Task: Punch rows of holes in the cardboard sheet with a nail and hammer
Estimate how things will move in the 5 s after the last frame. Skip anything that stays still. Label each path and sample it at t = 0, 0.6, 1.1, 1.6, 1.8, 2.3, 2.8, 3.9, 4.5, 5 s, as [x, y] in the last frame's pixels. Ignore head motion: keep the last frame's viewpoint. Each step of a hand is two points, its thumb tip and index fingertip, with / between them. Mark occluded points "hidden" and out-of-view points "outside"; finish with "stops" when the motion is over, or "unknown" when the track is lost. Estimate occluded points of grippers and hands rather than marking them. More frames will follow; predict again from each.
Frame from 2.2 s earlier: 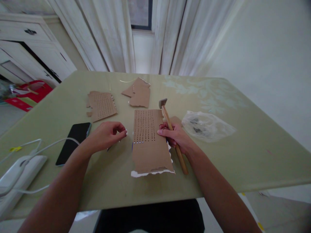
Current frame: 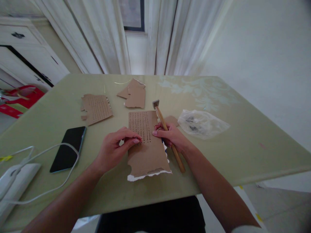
wooden-handled hammer: [167, 133] [167, 132] [174, 127] [174, 143] [174, 145] [170, 149] [173, 143] [172, 129] [172, 133] [171, 133]
left hand: [138, 139]/[141, 139] [138, 139]/[141, 140] [141, 140]/[142, 141] [142, 140]/[144, 140] [143, 140]/[144, 140] [143, 141]/[143, 142] [146, 146]/[146, 141] [137, 138]/[138, 128] [109, 144]/[110, 146] [123, 128]/[122, 129]
right hand: [151, 132]/[156, 131] [151, 132]/[156, 131] [164, 117]/[162, 123] [169, 149]/[165, 148] [166, 148]/[162, 150] [161, 153]/[162, 156] [163, 147]/[161, 150] [158, 118]/[168, 119] [161, 119]/[170, 123] [160, 120]/[168, 124]

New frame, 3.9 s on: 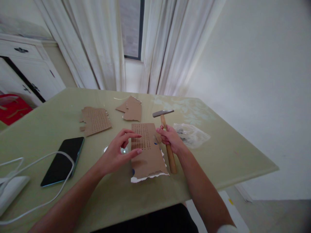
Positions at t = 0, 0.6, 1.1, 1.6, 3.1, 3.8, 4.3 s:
small metal nail: hidden hidden [123, 136] [142, 149] [144, 147] [144, 147] [147, 147]
left hand: [138, 145]/[138, 136] [106, 155]/[106, 157] [124, 138]/[122, 138] [139, 146]/[141, 146] [141, 147]/[141, 147] [141, 147]/[142, 148] [145, 148]/[146, 148]
right hand: [156, 128]/[163, 129] [158, 129]/[165, 133] [157, 130]/[163, 134] [155, 130]/[161, 136] [154, 131]/[159, 135] [154, 131]/[159, 136] [159, 127]/[165, 133]

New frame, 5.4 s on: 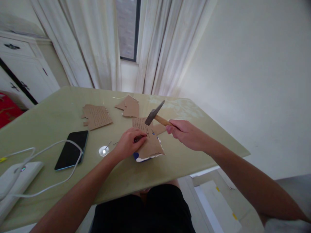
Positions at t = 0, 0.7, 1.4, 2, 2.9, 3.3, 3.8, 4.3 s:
wooden-handled hammer: [174, 127] [170, 133] [167, 135] [165, 130] [166, 133] stops
small metal nail: [108, 146] [108, 146] [108, 146] [108, 146] [120, 136] [142, 124] [148, 131] [150, 134]
left hand: [146, 137]/[146, 138] [146, 139]/[146, 140] [148, 144]/[146, 133] [141, 134]/[140, 129] [117, 137]/[113, 140] [139, 125]/[136, 125] [144, 133]/[142, 133] [144, 135]/[144, 135]
right hand: [165, 128]/[171, 136] [162, 133]/[169, 141] [161, 135]/[166, 143] [162, 114]/[162, 121] [161, 118]/[162, 124] [160, 118]/[161, 124] [160, 119]/[160, 125] [159, 120]/[159, 126]

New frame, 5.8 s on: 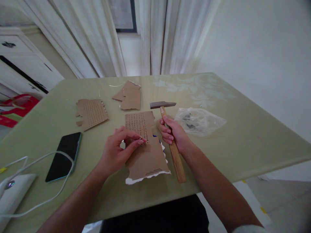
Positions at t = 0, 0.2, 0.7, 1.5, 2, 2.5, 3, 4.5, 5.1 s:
wooden-handled hammer: [170, 137] [170, 137] [169, 137] [171, 135] [187, 136] [179, 153] [184, 151] [176, 132] [175, 131]
small metal nail: hidden hidden hidden hidden [108, 148] [108, 148] [108, 148] [124, 141] [114, 117]
left hand: [141, 140]/[142, 140] [141, 140]/[141, 140] [141, 139]/[141, 140] [145, 142]/[145, 143] [147, 141]/[148, 141] [148, 142]/[148, 142] [154, 153]/[149, 140] [123, 143]/[121, 144] [117, 122]/[115, 118]
right hand: [161, 116]/[162, 123] [161, 115]/[163, 123] [161, 115]/[163, 123] [161, 114]/[164, 123] [169, 134]/[182, 144] [166, 150]/[181, 160] [166, 150]/[179, 160] [172, 109]/[174, 116] [172, 108]/[174, 116]

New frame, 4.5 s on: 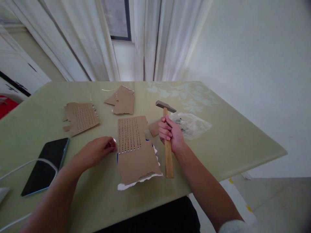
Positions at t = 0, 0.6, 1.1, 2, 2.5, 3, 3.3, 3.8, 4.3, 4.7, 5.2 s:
wooden-handled hammer: [167, 136] [166, 135] [164, 137] [164, 138] [164, 138] [164, 138] [164, 138] [164, 138] [164, 138] [164, 138] [175, 144]
small metal nail: [116, 146] [106, 121] [144, 142] [142, 144] [143, 145] [142, 146] [142, 146] [143, 146] [143, 146] [144, 145] [139, 151]
left hand: [114, 148]/[112, 149] [109, 126]/[107, 122] [140, 140]/[140, 141] [137, 142]/[140, 143] [137, 143]/[140, 144] [137, 143]/[140, 143] [138, 143]/[141, 144] [138, 143]/[141, 144] [137, 143]/[140, 145] [140, 145]/[142, 147] [141, 145]/[144, 146]
right hand: [164, 114]/[165, 120] [163, 112]/[165, 120] [160, 114]/[162, 122] [160, 117]/[162, 122] [160, 117]/[162, 122] [159, 117]/[161, 122] [159, 116]/[161, 122] [159, 117]/[162, 122] [159, 117]/[161, 122] [159, 114]/[161, 122] [161, 138]/[169, 148]

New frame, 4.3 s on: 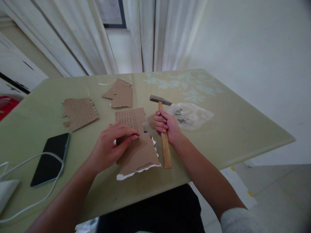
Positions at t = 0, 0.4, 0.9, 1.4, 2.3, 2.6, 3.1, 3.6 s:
wooden-handled hammer: [163, 130] [164, 129] [172, 134] [169, 148] [179, 147] [174, 146] [163, 149] [175, 124]
large perforated cardboard sheet: [135, 142] [135, 141] [139, 136] [140, 134] [140, 135] [140, 135] [140, 134] [138, 137]
left hand: [135, 136]/[138, 137] [138, 138]/[140, 139] [139, 138]/[143, 138] [140, 137]/[142, 140] [143, 142]/[143, 140] [147, 151]/[142, 135] [146, 150]/[144, 131] [132, 136]/[137, 126]
right hand: [158, 108]/[160, 114] [157, 105]/[160, 114] [157, 129]/[166, 139] [157, 145]/[171, 155] [161, 141]/[172, 152] [160, 144]/[169, 154] [156, 148]/[168, 157] [169, 122]/[173, 123]

